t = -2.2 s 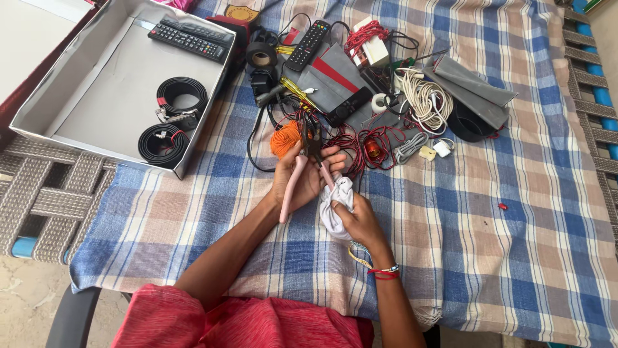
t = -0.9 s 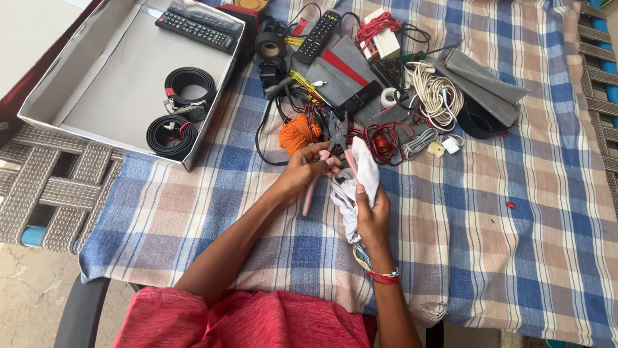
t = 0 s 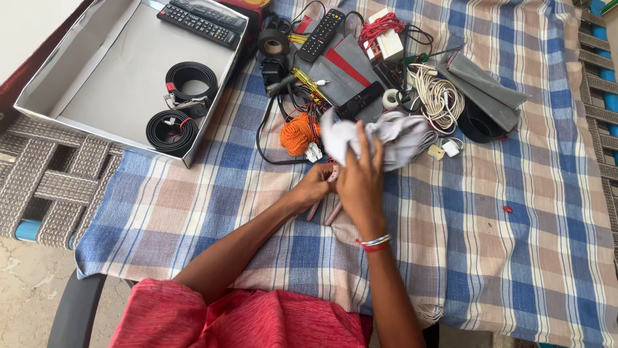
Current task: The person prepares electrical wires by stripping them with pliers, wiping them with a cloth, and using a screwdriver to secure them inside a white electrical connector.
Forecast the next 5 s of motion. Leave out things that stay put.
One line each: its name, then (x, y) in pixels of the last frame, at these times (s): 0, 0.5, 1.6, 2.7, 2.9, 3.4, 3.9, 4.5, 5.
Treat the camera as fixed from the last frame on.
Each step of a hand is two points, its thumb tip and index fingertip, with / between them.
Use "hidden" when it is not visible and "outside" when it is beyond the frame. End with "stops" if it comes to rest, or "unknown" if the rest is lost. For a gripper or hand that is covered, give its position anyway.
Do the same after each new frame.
pink-handled pliers: (332, 184) (343, 179) (357, 181) (339, 178) (337, 178) (337, 168) (358, 162) (436, 176) (411, 179)
white cloth: (379, 137) (362, 149) (387, 160) (380, 154) (370, 158) (398, 159) (381, 179) stops
tangled red and black wire: (379, 144) (379, 144) (379, 144) (379, 144) (379, 144) (379, 144) (379, 144) (379, 144) (346, 145)
left hand: (343, 185)/(352, 178) (350, 185)/(352, 179) (355, 194)/(353, 185) (336, 189)/(340, 180) (342, 184)/(342, 177) (342, 175)/(345, 171) (354, 150)/(367, 155) (423, 136)/(425, 131) (389, 136)/(389, 132)
right hand: (344, 165)/(347, 146) (379, 170)/(368, 138) (406, 153)/(410, 150) (353, 171)/(338, 159) (369, 178)/(353, 167) (381, 159)/(394, 155) (344, 178)/(341, 170) (439, 185)/(429, 177) (405, 192)/(402, 193)

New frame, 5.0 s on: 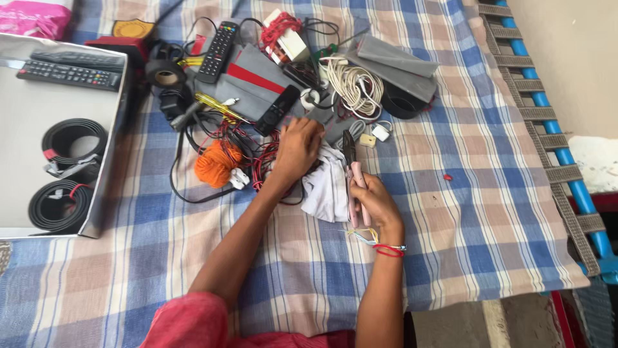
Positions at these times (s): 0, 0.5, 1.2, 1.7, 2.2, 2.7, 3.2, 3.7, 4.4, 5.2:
pink-handled pliers: (354, 172) (326, 175) (324, 178) (324, 178) (321, 180) (320, 181) (319, 182) (317, 183) (317, 185) (316, 188)
tangled red and black wire: (268, 162) (284, 172) (289, 168) (287, 168) (287, 167) (288, 167) (286, 167) (284, 167) (286, 166) (280, 165)
left hand: (321, 136)/(320, 132) (310, 157)/(309, 138) (307, 168)/(314, 155) (301, 171)/(316, 158) (300, 174)/(321, 161) (299, 176)/(321, 160) (301, 176)/(323, 162) (298, 176)/(321, 168) (301, 180)/(312, 169) (294, 183)/(302, 173)
right hand: (351, 187)/(349, 189) (330, 196)/(331, 194) (327, 197)/(327, 196) (327, 197)/(324, 198) (326, 200)/(325, 200) (326, 202)/(326, 202) (325, 204)/(324, 204) (323, 205)/(324, 206) (325, 207)/(324, 203) (325, 213)/(320, 201)

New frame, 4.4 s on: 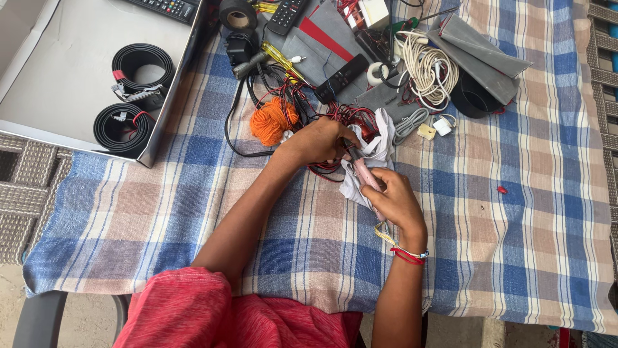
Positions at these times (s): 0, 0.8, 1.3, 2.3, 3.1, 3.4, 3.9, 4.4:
left hand: (344, 156)/(357, 147) (337, 158)/(347, 149) (340, 164)/(351, 149) (336, 163)/(350, 148) (340, 161)/(346, 145) (338, 155)/(359, 100) (346, 158)/(362, 132) (346, 157)/(362, 143)
right hand: (364, 189)/(362, 185) (363, 194)/(360, 182) (360, 193)/(359, 183) (357, 192)/(357, 188) (365, 195)/(357, 179) (371, 193)/(365, 170) (369, 198)/(361, 174) (367, 197)/(360, 171)

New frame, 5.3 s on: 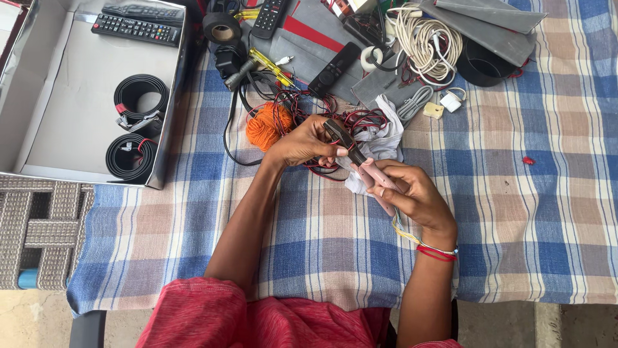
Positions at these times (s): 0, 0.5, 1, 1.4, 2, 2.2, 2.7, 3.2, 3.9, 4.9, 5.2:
pink-handled pliers: (363, 164) (362, 165) (364, 163) (365, 163) (360, 164) (362, 168) (360, 161) (345, 151) (327, 167) (352, 159) (353, 158)
tangled red and black wire: (343, 133) (344, 133) (345, 130) (346, 131) (347, 132) (352, 120) (332, 134) (325, 138) (323, 140) (338, 143) (339, 144)
left hand: (343, 154)/(345, 146) (340, 159)/(348, 148) (339, 153)/(344, 145) (345, 151)/(347, 115) (332, 138)/(341, 126) (343, 163)/(359, 163) (304, 151)/(310, 137) (292, 180)/(297, 175) (299, 144)/(303, 141) (326, 137)/(329, 137) (333, 135)/(335, 135)
right hand: (377, 192)/(367, 183) (379, 196)/(364, 177) (380, 192)/(366, 171) (380, 192)/(367, 173) (374, 193)/(364, 178) (374, 193)/(361, 177) (375, 191)/(362, 172) (351, 180)/(354, 165) (335, 192)/(341, 182) (359, 184)/(362, 171) (358, 185)/(364, 175)

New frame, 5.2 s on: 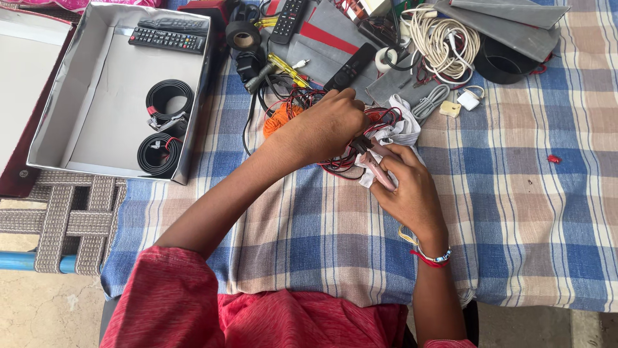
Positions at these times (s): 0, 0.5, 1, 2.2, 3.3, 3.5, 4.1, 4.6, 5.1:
pink-handled pliers: (369, 155) (368, 154) (364, 155) (358, 165) (358, 171) stops
tangled red and black wire: (353, 140) (353, 138) (352, 135) (355, 129) stops
left hand: (348, 132)/(350, 131) (357, 138)/(360, 129) (344, 149)/(351, 135) (336, 161)/(345, 147) (335, 161)/(339, 157) (335, 162)/(339, 156) (337, 162)/(345, 154) (328, 169)/(339, 154) (331, 170)/(341, 154)
right hand: (374, 181)/(380, 171) (375, 180)/(378, 169) (373, 181)/(371, 171) (369, 190)/(368, 182) (370, 198)/(360, 177) (370, 197)/(361, 179) (369, 195)/(360, 180) (367, 199)/(358, 181) (365, 197)/(367, 187)

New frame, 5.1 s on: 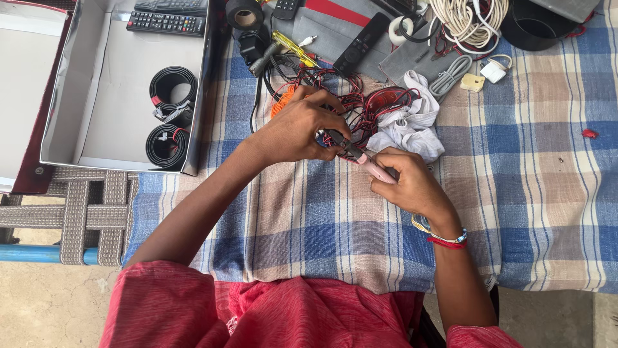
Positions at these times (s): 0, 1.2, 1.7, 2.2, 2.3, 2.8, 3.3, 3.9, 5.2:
pink-handled pliers: (364, 159) (418, 116) (468, 132) (460, 107) (460, 107) (466, 145) (380, 140) (363, 165) (346, 170)
white cloth: (409, 124) (409, 124) (409, 124) (436, 154) (510, 152) (587, 156) (360, 164) (424, 139) (307, 165)
left hand: (336, 157)/(346, 140) (243, 127)/(245, 126) (335, 165)/(329, 132) (336, 142)/(329, 141) (322, 127)/(312, 122) (489, 145)/(451, 99) (376, 173)/(373, 138) (346, 187)/(368, 168) (342, 181)/(357, 155)
right hand: (372, 185)/(374, 174) (419, 149)/(420, 144) (458, 147)/(474, 147) (459, 138)/(450, 130) (557, 141)/(557, 129) outside (371, 141)/(403, 123) (499, 111)/(476, 92) (344, 166)/(337, 150)

